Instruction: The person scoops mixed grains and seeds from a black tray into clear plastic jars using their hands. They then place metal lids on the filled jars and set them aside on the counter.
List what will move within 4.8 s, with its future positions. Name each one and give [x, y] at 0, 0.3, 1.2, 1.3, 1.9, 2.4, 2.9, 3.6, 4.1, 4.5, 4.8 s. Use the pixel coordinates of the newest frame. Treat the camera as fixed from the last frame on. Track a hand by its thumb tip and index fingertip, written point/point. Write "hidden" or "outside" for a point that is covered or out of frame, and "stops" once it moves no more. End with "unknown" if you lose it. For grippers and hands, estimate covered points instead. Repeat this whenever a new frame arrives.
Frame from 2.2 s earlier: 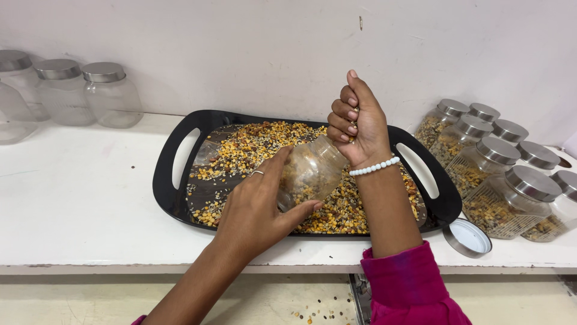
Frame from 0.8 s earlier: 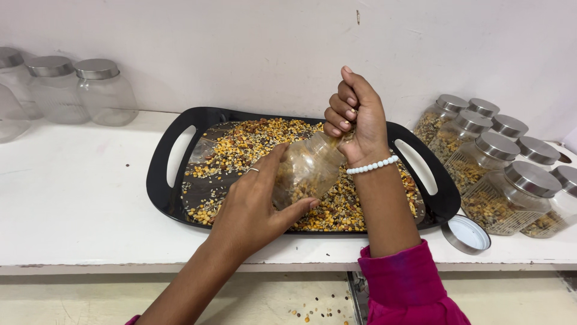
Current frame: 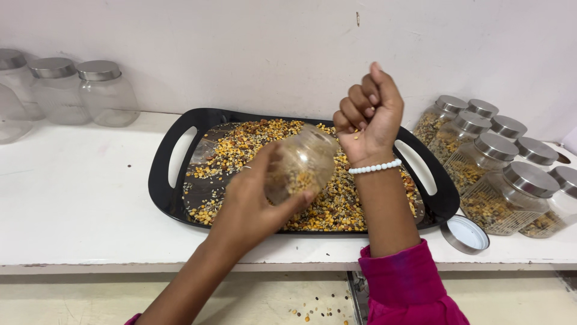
open clear plastic jar: [301, 164] [283, 151] [277, 148] [276, 148] [278, 149] [288, 156] [287, 157] [300, 164] stops
left hand: [310, 197]/[280, 148] [282, 165]/[264, 142] [286, 164]/[257, 133] [285, 165]/[256, 132] [289, 169]/[254, 135] [302, 183]/[259, 136] [302, 183]/[258, 137] [310, 198]/[278, 133] stops
right hand: [378, 64]/[379, 103] [337, 85]/[345, 113] [295, 148]/[310, 132] [298, 163]/[318, 148] [299, 166]/[305, 162] [318, 129]/[320, 145] [324, 119]/[318, 147] [375, 61]/[358, 87] [363, 63]/[349, 90] [348, 67]/[343, 91] [348, 64]/[340, 92]

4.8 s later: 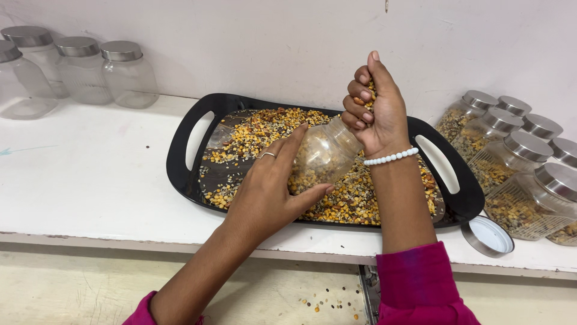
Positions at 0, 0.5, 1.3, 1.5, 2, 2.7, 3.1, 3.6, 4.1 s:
open clear plastic jar: [325, 155] [324, 154] [324, 154] [323, 155] [324, 154] [322, 155] [323, 155] [323, 155] [286, 125]
left hand: [333, 190]/[302, 124] [332, 189]/[303, 124] [332, 188]/[302, 125] [332, 189]/[301, 125] [330, 189]/[302, 124] [331, 189]/[301, 126] [331, 188]/[301, 124] [332, 188]/[301, 122] [289, 144]/[268, 117]
right hand: [378, 50]/[367, 81] [380, 49]/[368, 83] [382, 49]/[372, 85] [381, 49]/[371, 85] [388, 50]/[372, 82] [389, 50]/[368, 80] [383, 57]/[374, 80] [393, 54]/[379, 89] [405, 67]/[387, 94]

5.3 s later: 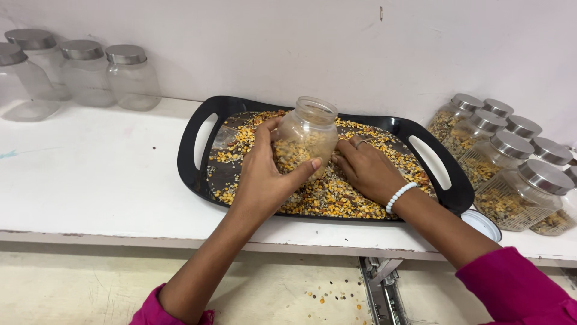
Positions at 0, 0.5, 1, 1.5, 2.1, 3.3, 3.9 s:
open clear plastic jar: [305, 140] [309, 144] [320, 153] [321, 155] stops
left hand: [319, 164]/[279, 120] [322, 170]/[283, 124] [329, 184]/[296, 132] [332, 183]/[300, 133] [334, 189]/[304, 123] [335, 187]/[306, 127] [335, 189]/[307, 129]
right hand: [336, 160]/[336, 147] [356, 92]/[354, 120] [362, 91]/[354, 105] [374, 72]/[367, 101] [398, 54]/[383, 91] [372, 57]/[366, 97] [374, 57]/[368, 97]

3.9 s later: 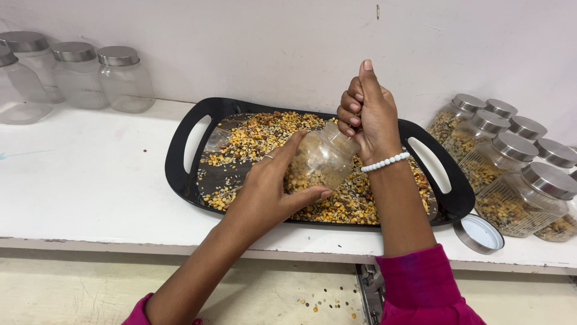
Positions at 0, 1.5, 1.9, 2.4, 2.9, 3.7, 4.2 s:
open clear plastic jar: [321, 160] [317, 160] [277, 124] [272, 123] [273, 126] [317, 158] [326, 161]
left hand: [331, 195]/[303, 132] [326, 194]/[297, 137] [272, 139]/[255, 118] [271, 137]/[248, 113] [274, 139]/[250, 114] [323, 192]/[289, 135] [328, 199]/[303, 127]
right hand: [372, 57]/[366, 99] [389, 63]/[380, 104] [319, 103]/[326, 131] [290, 162]/[293, 126] [291, 156]/[296, 153] [375, 84]/[360, 106] [410, 69]/[388, 94]

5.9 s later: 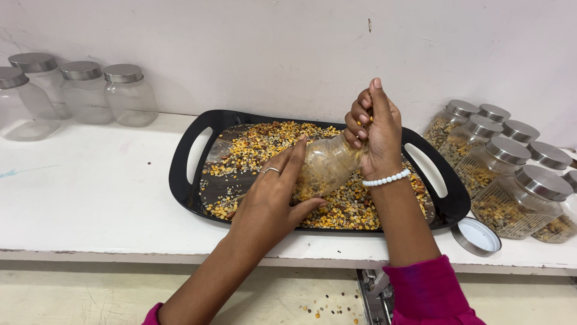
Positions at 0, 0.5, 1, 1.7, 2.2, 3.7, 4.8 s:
open clear plastic jar: [325, 167] [325, 167] [324, 167] [325, 167] [291, 147] [299, 158] [308, 159]
left hand: [324, 205]/[300, 135] [325, 206]/[300, 137] [324, 204]/[301, 139] [326, 204]/[301, 140] [303, 170]/[270, 135] [314, 184]/[271, 136] [318, 189]/[280, 133]
right hand: [380, 79]/[369, 106] [378, 79]/[370, 108] [384, 82]/[377, 114] [386, 80]/[379, 112] [340, 104]/[339, 126] [350, 113]/[335, 131] [353, 66]/[351, 96]

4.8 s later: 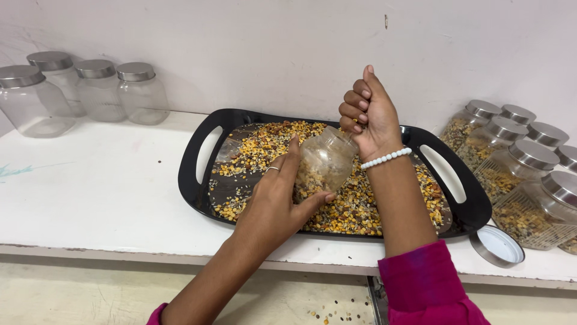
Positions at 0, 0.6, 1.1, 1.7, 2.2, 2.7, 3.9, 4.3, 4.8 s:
open clear plastic jar: [324, 163] [324, 164] [325, 165] [325, 166] [324, 165] [303, 146] [304, 152] [307, 154] [308, 157]
left hand: [333, 195]/[295, 135] [332, 196]/[293, 137] [332, 196]/[293, 139] [334, 195]/[295, 137] [336, 200]/[291, 142] [309, 159]/[292, 142] [318, 168]/[284, 140] [322, 170]/[283, 138] [325, 178]/[283, 140]
right hand: [373, 65]/[369, 97] [362, 66]/[363, 98] [366, 61]/[364, 100] [373, 60]/[367, 100] [378, 60]/[378, 103] [379, 79]/[388, 110] [340, 151]/[360, 141] [337, 164]/[342, 163] [359, 123]/[365, 157]

